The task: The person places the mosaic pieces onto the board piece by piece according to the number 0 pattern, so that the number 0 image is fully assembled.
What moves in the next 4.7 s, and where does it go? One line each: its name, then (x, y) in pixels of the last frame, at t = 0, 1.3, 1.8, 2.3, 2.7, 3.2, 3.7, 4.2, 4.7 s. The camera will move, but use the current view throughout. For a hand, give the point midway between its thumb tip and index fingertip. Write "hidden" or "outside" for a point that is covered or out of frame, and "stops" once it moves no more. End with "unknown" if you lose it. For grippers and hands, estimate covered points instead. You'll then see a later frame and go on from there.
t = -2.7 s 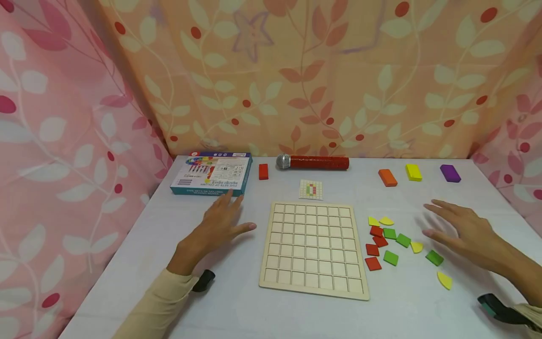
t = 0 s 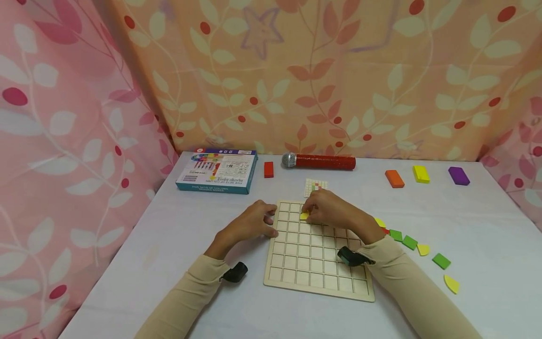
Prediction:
yellow quarter-circle tile: (379, 222) (377, 221) (378, 217) (357, 215) (329, 216) stops
right hand: (303, 219) (375, 221) (377, 221) (354, 218) (327, 219) (326, 221) (328, 220) (329, 224) (357, 227)

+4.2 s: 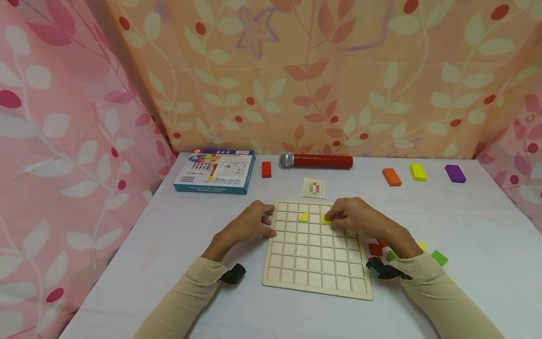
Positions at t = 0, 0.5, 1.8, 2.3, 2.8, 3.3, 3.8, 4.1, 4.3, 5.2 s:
red square tile: hidden hidden (345, 217) (314, 215) stops
red square tile: (383, 241) (383, 241) (383, 241) (383, 241) (383, 241) (383, 241) (380, 236) (377, 232) (377, 233) (332, 225)
right hand: (327, 224) (355, 226) (341, 220) (310, 218) (315, 220) (359, 231) (380, 237) (376, 234) (378, 234) (331, 229)

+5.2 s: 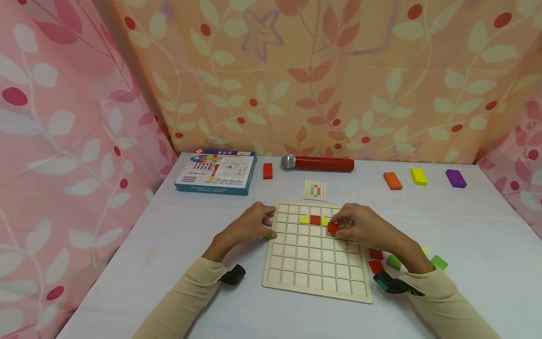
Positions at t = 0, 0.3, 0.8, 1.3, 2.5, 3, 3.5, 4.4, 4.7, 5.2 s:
red square tile: (376, 253) (376, 253) (376, 253) (376, 253) (350, 234) (329, 240) stops
red square tile: (376, 266) (376, 266) (376, 266) (376, 266) (376, 266) (376, 266) (376, 266) (376, 265) (378, 266) (359, 248)
right hand: (332, 231) (326, 234) (327, 234) (363, 243) (347, 237) (325, 243) (324, 244) (373, 267) (376, 268) (355, 252)

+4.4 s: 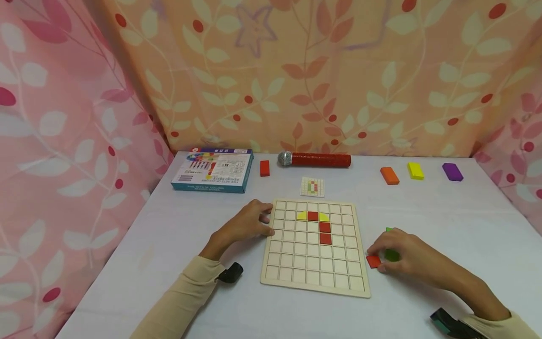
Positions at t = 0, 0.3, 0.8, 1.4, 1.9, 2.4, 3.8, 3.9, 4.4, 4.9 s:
red square tile: (373, 261) (375, 261) (356, 244) (327, 247) stops
yellow quarter-circle tile: (418, 246) (418, 246) (418, 246) (418, 246) (418, 246) hidden (402, 248) (391, 250) (342, 256) (326, 263)
right hand: (370, 263) (374, 263) (353, 248) (323, 252) (323, 254) (372, 248) (397, 253) (387, 255) (336, 263) (323, 268)

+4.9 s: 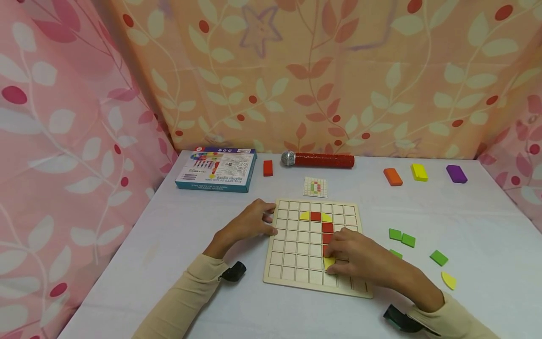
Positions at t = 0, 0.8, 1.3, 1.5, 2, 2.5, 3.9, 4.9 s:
green square tile: (439, 258) (439, 258) (439, 258) (439, 257) (438, 255) (406, 248) (315, 262) (316, 262)
right hand: (325, 268) (351, 260) (423, 257) (436, 259) (441, 260) (405, 254) (311, 267) (394, 269)

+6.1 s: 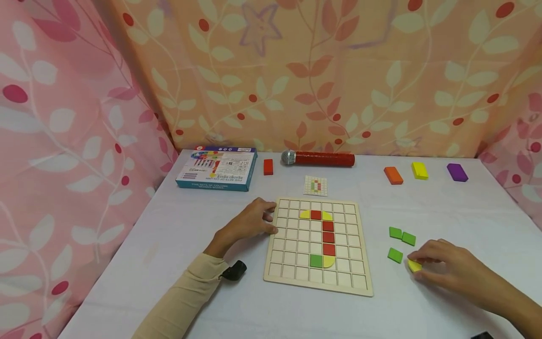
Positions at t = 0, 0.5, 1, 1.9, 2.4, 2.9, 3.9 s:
yellow quarter-circle tile: (414, 266) (343, 254) (308, 255) (304, 259) stops
green square tile: (395, 255) (395, 255) (395, 255) (395, 255) (395, 255) (395, 254) (321, 241)
right hand: (412, 271) (339, 261) (304, 262) (320, 256) (374, 254) (396, 260) (320, 244)

